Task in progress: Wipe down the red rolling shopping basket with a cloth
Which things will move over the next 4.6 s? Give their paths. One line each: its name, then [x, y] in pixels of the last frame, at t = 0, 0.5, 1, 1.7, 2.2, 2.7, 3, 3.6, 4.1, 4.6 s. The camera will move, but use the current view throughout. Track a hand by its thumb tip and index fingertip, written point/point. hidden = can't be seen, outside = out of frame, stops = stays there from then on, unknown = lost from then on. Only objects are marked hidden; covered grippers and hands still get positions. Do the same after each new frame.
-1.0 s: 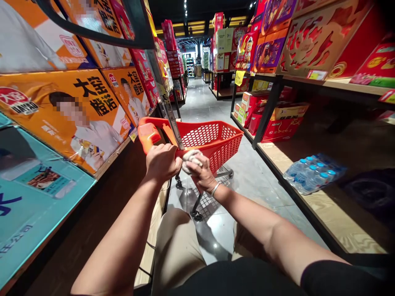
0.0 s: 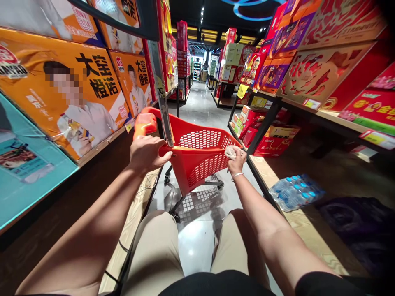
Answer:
white cloth: [230, 152] [219, 154] [206, 154] [187, 170] [191, 169] [192, 184] [199, 171] [212, 165] [229, 165] [247, 165]
left hand: [172, 153]/[164, 149] [172, 153]/[161, 151] [175, 149]/[163, 147] [174, 149]/[161, 147] [172, 149]/[160, 146] [169, 150]/[158, 146] [167, 150]/[155, 147] [191, 156]/[186, 151] [190, 153]/[184, 154] [188, 153]/[182, 155]
right hand: [228, 159]/[227, 149] [226, 158]/[217, 149] [212, 160]/[206, 149] [189, 178]/[182, 174] [191, 174]/[188, 171] [195, 184]/[190, 183] [202, 174]/[197, 172] [216, 169]/[211, 167] unknown

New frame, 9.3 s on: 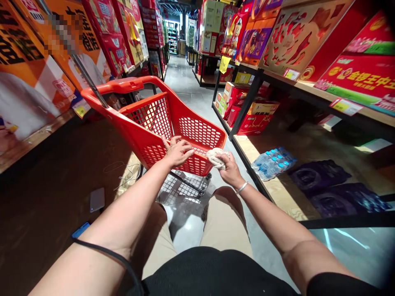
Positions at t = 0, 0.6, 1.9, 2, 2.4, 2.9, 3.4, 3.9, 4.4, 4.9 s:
red rolling shopping basket: [173, 136] [169, 136] [176, 130] [176, 130] [178, 131] [175, 134] [174, 134] [173, 144] [172, 154] [171, 153]
white cloth: [215, 158] [203, 155] hidden hidden [218, 156] [201, 160] [201, 143] [188, 136] [159, 107] [156, 132]
left hand: [193, 151]/[193, 152] [192, 162]/[192, 149] [196, 148]/[194, 147] [197, 147]/[195, 147] [194, 150]/[192, 152] [178, 147]/[178, 151] [173, 152]/[177, 154] [156, 141]/[153, 127] [139, 127]/[121, 104] [139, 126]/[131, 107]
right hand: [218, 164]/[214, 156] [207, 163]/[200, 154] unknown

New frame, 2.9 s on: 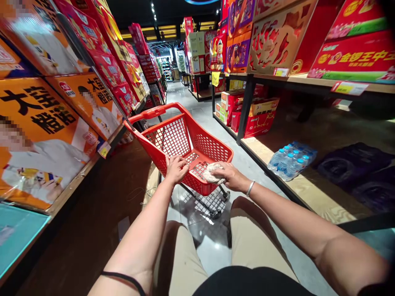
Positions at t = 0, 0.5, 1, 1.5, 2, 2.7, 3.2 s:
red rolling shopping basket: [184, 153] [183, 154] [184, 163] [185, 172] [184, 172] [182, 171] [181, 169]
white cloth: [213, 173] [209, 156] [196, 152] [166, 132] [167, 154] [176, 135] [186, 160]
left hand: [188, 165]/[190, 169] [185, 171]/[190, 172] [168, 164]/[164, 152] [152, 154]/[135, 138] [152, 153]/[143, 139] [154, 151]/[138, 138] [158, 150]/[154, 142]
right hand: [222, 178]/[211, 174] [217, 160]/[207, 157] [200, 157]/[196, 158] [170, 136]/[163, 130] [168, 157]/[164, 157] [178, 140]/[174, 138] [184, 158]/[186, 157]

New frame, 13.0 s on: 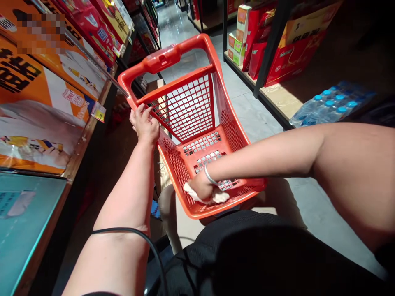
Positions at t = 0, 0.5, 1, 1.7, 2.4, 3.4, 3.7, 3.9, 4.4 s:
red rolling shopping basket: [201, 146] [198, 147] [199, 147] [198, 127] [191, 121] [194, 119] [194, 117] [195, 117] [191, 121]
white cloth: [201, 194] [193, 188] [185, 182] [230, 153] [238, 110] [171, 112] [172, 120] [173, 124] [217, 107]
left hand: [157, 121]/[154, 109] [156, 122]/[141, 101] [154, 111]/[145, 100] [158, 116]/[141, 103] [151, 125]/[123, 107] [166, 133]/[158, 125] [165, 132]/[159, 128] [165, 134]/[159, 128] [167, 138]/[156, 129]

